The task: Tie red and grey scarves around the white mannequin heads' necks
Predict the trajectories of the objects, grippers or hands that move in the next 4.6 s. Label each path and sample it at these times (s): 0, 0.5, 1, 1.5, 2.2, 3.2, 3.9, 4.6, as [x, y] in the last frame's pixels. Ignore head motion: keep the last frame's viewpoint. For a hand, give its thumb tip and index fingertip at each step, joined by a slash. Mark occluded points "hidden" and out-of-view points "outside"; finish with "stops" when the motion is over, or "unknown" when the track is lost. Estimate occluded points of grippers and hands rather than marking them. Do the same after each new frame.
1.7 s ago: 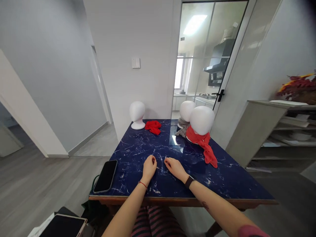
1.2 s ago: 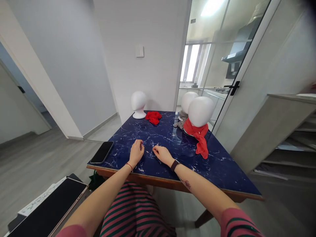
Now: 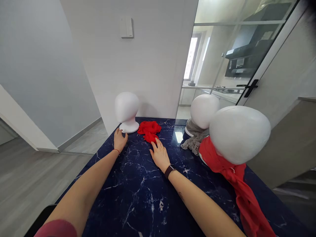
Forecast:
white mannequin head: [127, 111] [127, 109] [127, 108] [130, 112] [149, 143] [145, 150] [137, 150] [137, 148]
bright red scarf: [149, 130] [149, 130] [150, 133] [150, 132] [172, 153] [177, 158] [183, 160] [177, 163]
left hand: [128, 135]/[125, 131] [133, 126]/[124, 123] [134, 124]/[126, 121] [133, 129]/[125, 125] [151, 171]/[139, 159] [151, 180]/[139, 160] [148, 176]/[130, 161] [148, 176]/[130, 161]
right hand: [152, 149]/[151, 142] [151, 149]/[153, 143] [150, 149]/[151, 146] [152, 148]/[153, 145] [186, 172]/[188, 170] [193, 186]/[192, 183] [224, 175]/[218, 166] [195, 181]/[196, 184]

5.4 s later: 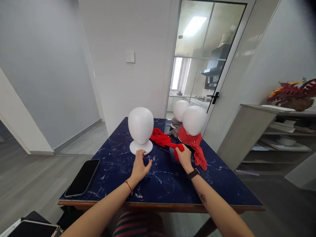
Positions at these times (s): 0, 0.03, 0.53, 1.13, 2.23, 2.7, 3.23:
bright red scarf: [163, 141] [163, 142] [159, 145] [159, 146] [167, 156] [171, 152] [177, 142]
left hand: [150, 160]/[146, 151] [153, 164]/[151, 152] [159, 170]/[159, 151] [160, 164]/[162, 161] [161, 166]/[160, 162] [156, 170]/[162, 154] [154, 169]/[158, 157]
right hand: [175, 148]/[175, 150] [174, 149]/[174, 151] [156, 159]/[156, 157] [155, 159]/[152, 157] [175, 142]/[173, 141] [187, 140]/[183, 140] [198, 110]/[196, 111]

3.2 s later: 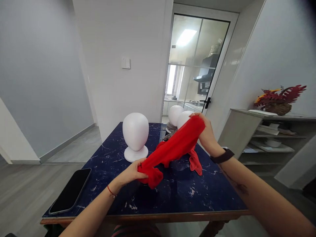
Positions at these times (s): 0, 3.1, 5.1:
bright red scarf: [172, 149] [153, 161] [143, 167]
left hand: [149, 178]/[153, 165] [130, 159]/[133, 155] [128, 160]/[127, 156]
right hand: [191, 117]/[190, 118] [149, 151]/[146, 154] [124, 159]/[119, 160]

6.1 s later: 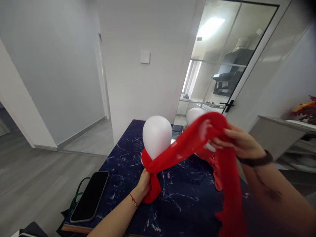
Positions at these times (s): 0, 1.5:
bright red scarf: [179, 149] [161, 170]
left hand: [157, 167]/[155, 163] [151, 161]/[157, 164]
right hand: [219, 126]/[210, 131] [172, 138]/[171, 139]

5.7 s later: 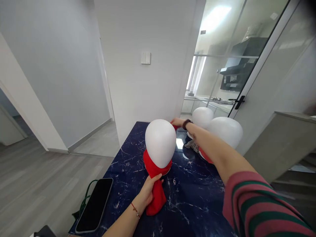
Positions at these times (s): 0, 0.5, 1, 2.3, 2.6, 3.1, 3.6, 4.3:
bright red scarf: [156, 173] [161, 172] [162, 186] [163, 189] [162, 189] [162, 185] [165, 184] [163, 180]
left hand: [161, 173]/[159, 169] [157, 169]/[158, 170] [159, 185]/[161, 186] [167, 229]/[169, 208] [154, 213]/[157, 194] [145, 186]/[146, 178] [158, 191]/[165, 179] [155, 182]/[159, 180]

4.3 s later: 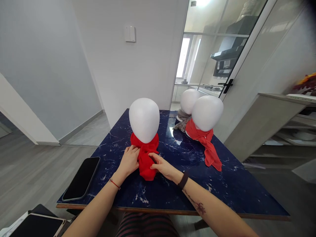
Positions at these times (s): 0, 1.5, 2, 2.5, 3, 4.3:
bright red scarf: [146, 154] [144, 151] [144, 150] [144, 151] [145, 146] [144, 158]
left hand: [140, 157]/[143, 155] [138, 152]/[133, 149] [139, 155]/[137, 151] [134, 151]/[132, 149] [129, 148]/[129, 148] [129, 150]/[130, 145]
right hand: [151, 169]/[147, 157] [151, 163]/[147, 152] [154, 156]/[153, 150] [151, 156]/[152, 155] [160, 144]/[160, 144] [157, 148]/[163, 135]

